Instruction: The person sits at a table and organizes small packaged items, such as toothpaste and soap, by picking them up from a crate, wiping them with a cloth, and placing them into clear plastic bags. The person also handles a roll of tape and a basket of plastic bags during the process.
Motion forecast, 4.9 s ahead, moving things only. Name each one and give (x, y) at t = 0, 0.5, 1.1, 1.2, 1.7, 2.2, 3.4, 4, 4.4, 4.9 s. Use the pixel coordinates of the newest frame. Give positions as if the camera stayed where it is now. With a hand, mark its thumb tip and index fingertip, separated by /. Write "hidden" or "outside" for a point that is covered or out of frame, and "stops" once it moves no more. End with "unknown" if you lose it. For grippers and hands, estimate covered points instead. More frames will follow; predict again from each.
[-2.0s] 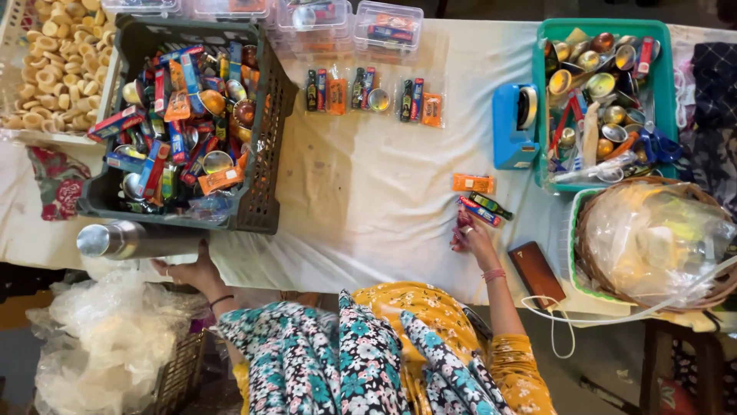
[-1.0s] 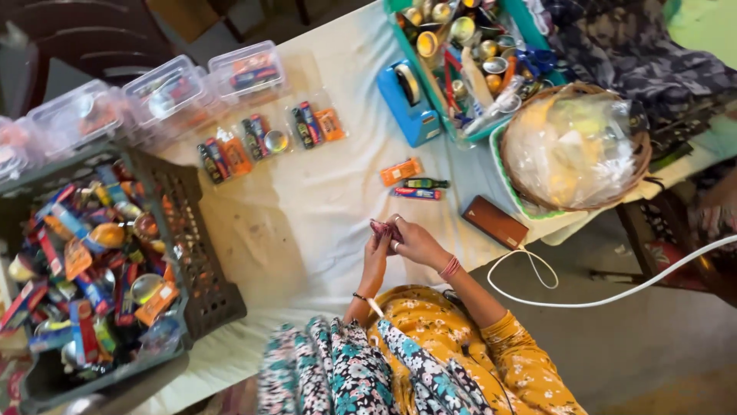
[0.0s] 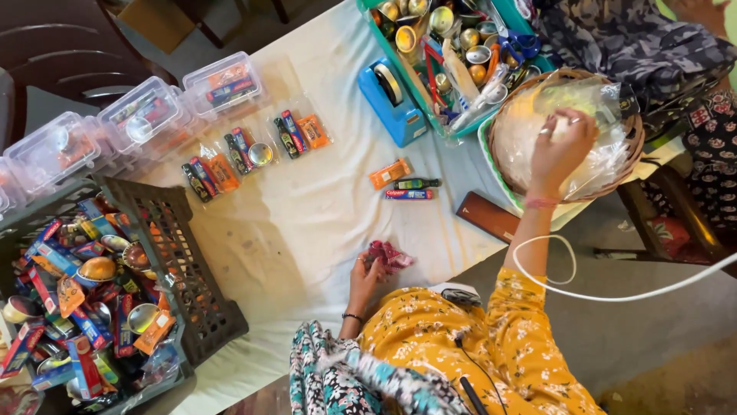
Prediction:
small clear plastic bag: hidden hidden (561, 105) (561, 96) (560, 80) (555, 69) (325, 253) (317, 244) (318, 250) (333, 258)
left hand: (378, 260)/(375, 251) (378, 259)/(378, 250) (378, 258)/(378, 250) (379, 258)/(377, 250) (375, 257)/(375, 250) (375, 259)/(347, 246) (308, 259)/(322, 252) (302, 252)/(305, 240) (312, 253)/(309, 240) (328, 254)/(335, 247)
right hand: (548, 120)/(556, 114) (523, 116)/(532, 111) (547, 97)/(546, 104) (548, 85)/(548, 90) (548, 80)/(546, 82) (559, 80)/(561, 87) (365, 254)/(346, 238) (365, 244)/(358, 250) (412, 195)/(410, 178) (405, 197)/(406, 190)

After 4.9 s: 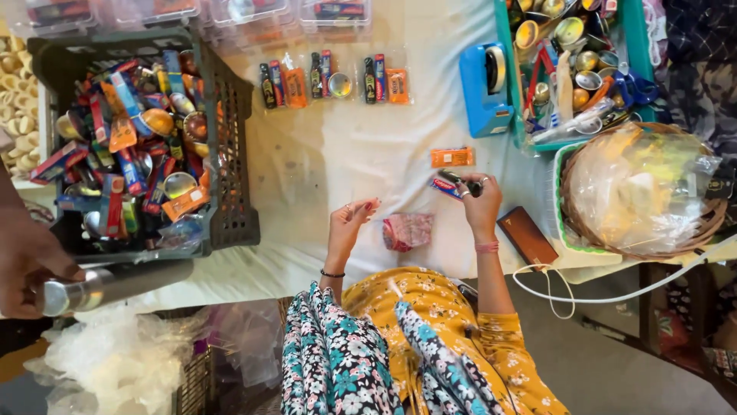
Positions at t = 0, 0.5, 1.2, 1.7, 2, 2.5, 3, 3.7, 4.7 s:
small clear plastic bag: (368, 211) (369, 215) (381, 233) (382, 243) (383, 234) (384, 235) (383, 232) (385, 232) (388, 239)
small dark green bottle: (459, 181) (419, 188) (389, 215) (373, 249) (370, 244) (369, 240) (368, 228) (368, 229) (374, 244)
red and blue Colgate toothpaste box: (446, 188) (446, 188) (446, 188) (446, 188) (446, 188) (444, 167) (430, 189) (443, 195) (414, 214)
left hand: (367, 205)/(374, 202) (372, 213)/(378, 207) (391, 230)/(396, 221) (388, 224)/(390, 203) (379, 216)/(383, 205) (378, 214)/(384, 209) (389, 227)/(385, 223) (390, 230)/(388, 224) (396, 238)/(400, 222)
right hand: (460, 185)/(465, 178) (447, 203)/(448, 200) (407, 212)/(415, 188) (390, 220)/(390, 222) (427, 181)/(428, 176) (448, 182)/(453, 170) (448, 196)/(462, 179) (463, 189)/(462, 175) (426, 204)/(433, 185)

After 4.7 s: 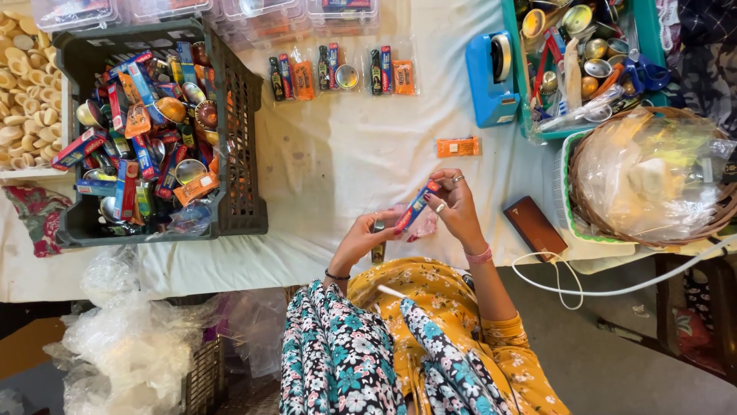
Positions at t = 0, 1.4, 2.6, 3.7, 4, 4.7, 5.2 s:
small clear plastic bag: (391, 233) (380, 205) (396, 221) (396, 226) (392, 223) (384, 208) (392, 197)
small dark green bottle: (378, 239) (362, 213) (375, 219) (376, 223) (372, 228) (366, 213) (373, 198)
red and blue Colgate toothpaste box: (416, 207) (372, 204) (387, 225) (387, 229) (385, 226) (376, 207) (384, 195)
orange soap packet: (458, 148) (458, 148) (412, 183) (417, 209) (404, 221) (393, 209) (407, 205)
left hand: (398, 232)/(403, 217) (367, 197)/(367, 185) (397, 228)/(394, 213) (396, 235)/(394, 222) (391, 226)/(391, 213) (351, 200)/(365, 193) (398, 210)/(395, 202)
right hand: (428, 197)/(435, 178) (405, 207)/(405, 203) (428, 180)/(416, 175) (417, 208)/(419, 191) (401, 205)/(409, 202) (410, 205)/(401, 201) (412, 190)/(409, 186)

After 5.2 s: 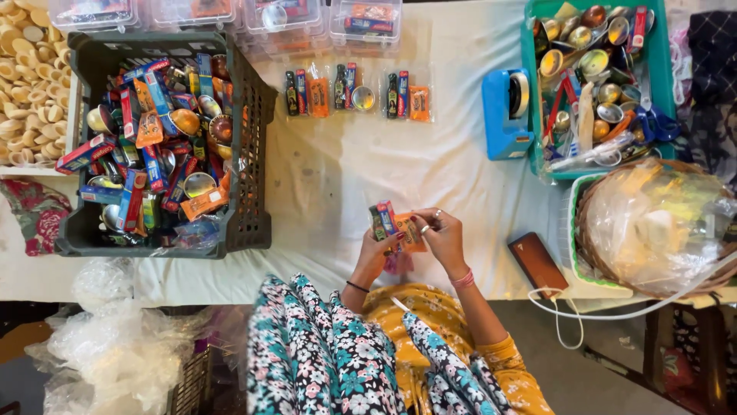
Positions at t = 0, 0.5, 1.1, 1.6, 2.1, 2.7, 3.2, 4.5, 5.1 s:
small clear plastic bag: (397, 224) (326, 126) (303, 73) (303, 50) (237, 114) stops
small dark green bottle: (379, 225) (310, 131) (286, 66) (287, 44) (217, 117) stops
red and blue Colgate toothpaste box: (390, 224) (321, 130) (299, 68) (299, 43) (233, 114) stops
orange soap packet: (410, 232) (341, 144) (317, 88) (316, 63) (255, 119) stops
left hand: (399, 234)/(396, 225) (340, 161)/(336, 158) (311, 101)/(304, 102) (330, 106)/(304, 81) (387, 118)/(376, 88) (408, 122)/(405, 94) (414, 123)/(404, 94) (412, 131)/(388, 101) (377, 214)/(358, 191)
right hand: (417, 217)/(414, 213) (437, 216)/(430, 217) (434, 215)/(427, 220) (435, 217)/(428, 222) (433, 217)/(427, 222) (432, 221)/(426, 226) (433, 224)/(426, 228) (435, 225)/(428, 228) (409, 196)/(405, 201)

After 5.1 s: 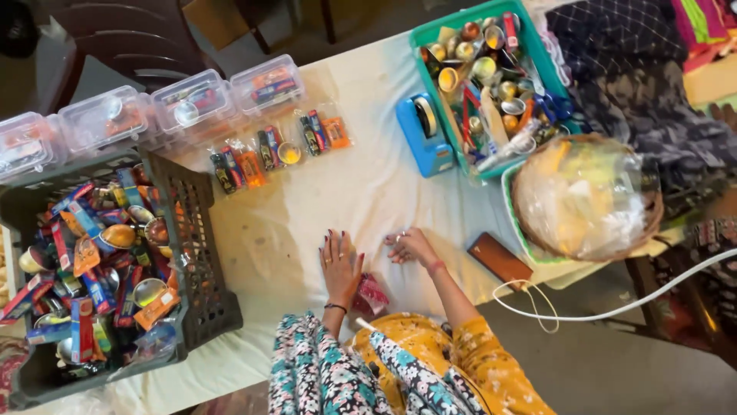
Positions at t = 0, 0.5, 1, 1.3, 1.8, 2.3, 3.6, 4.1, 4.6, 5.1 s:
small dark green bottle: hidden hidden hidden hidden hidden (144, 221) hidden hidden (155, 220) (338, 247)
small light blue toothpaste box: hidden hidden hidden hidden hidden (134, 207) (178, 218) (189, 215) (143, 213) (339, 229)
small shiny metal cup: (150, 293) (150, 293) (150, 293) (150, 293) (150, 293) (150, 293) hidden hidden (148, 237) (353, 252)
left hand: (362, 254)/(344, 232) (255, 228)/(238, 212) (203, 213)/(176, 201) (167, 223)/(118, 222) (136, 212)/(122, 222) (161, 213)/(137, 216) (193, 231)/(170, 222) (184, 227)/(175, 218) (183, 219)/(153, 212) (360, 240)/(345, 234)
right hand: (392, 237)/(388, 242) (415, 241)/(407, 236) (424, 250)/(419, 250) (427, 251)/(424, 253) (418, 249)/(416, 252) (413, 249)/(410, 251) (417, 255)/(416, 259) (418, 255)/(416, 259) (419, 257)/(417, 261) (427, 271)/(424, 272)

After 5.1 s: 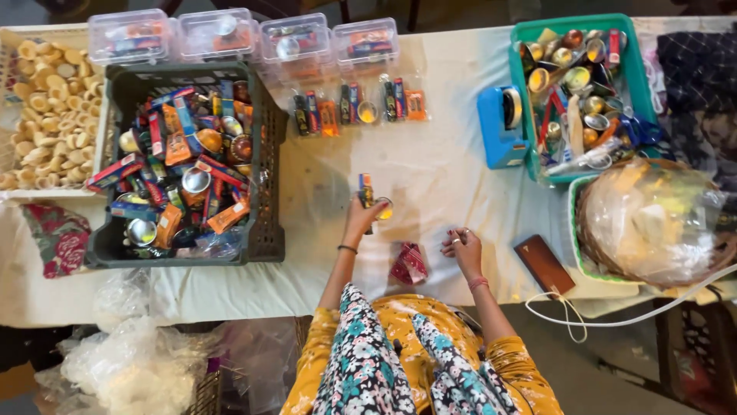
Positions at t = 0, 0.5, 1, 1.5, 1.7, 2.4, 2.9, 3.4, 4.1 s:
red patterned cloth: (409, 264) (409, 264) (424, 249) (449, 245) (435, 243) (409, 234) (427, 237) (428, 220) (413, 225)
small dark green bottle: (364, 210) (355, 206) (348, 209) (334, 217) (338, 229) (390, 238) (414, 244) (421, 244) (412, 250)
small light blue toothpaste box: (366, 189) (375, 194) (373, 194) (354, 199) stops
left hand: (386, 202)/(370, 197) (368, 208)/(349, 195) (378, 214)/(376, 196) (348, 220)/(323, 207) (345, 233)/(337, 228) (393, 238)/(394, 229) (415, 255)/(404, 251) (419, 259)/(415, 246) (406, 255)/(401, 245)
right hand: (453, 231)/(450, 233) (425, 247)/(432, 234) (422, 251)/(418, 245) (454, 250)/(456, 232) (448, 248)/(444, 234) (417, 233)/(411, 222) (437, 220)/(424, 219) (434, 217)/(422, 216) (417, 232)/(403, 231)

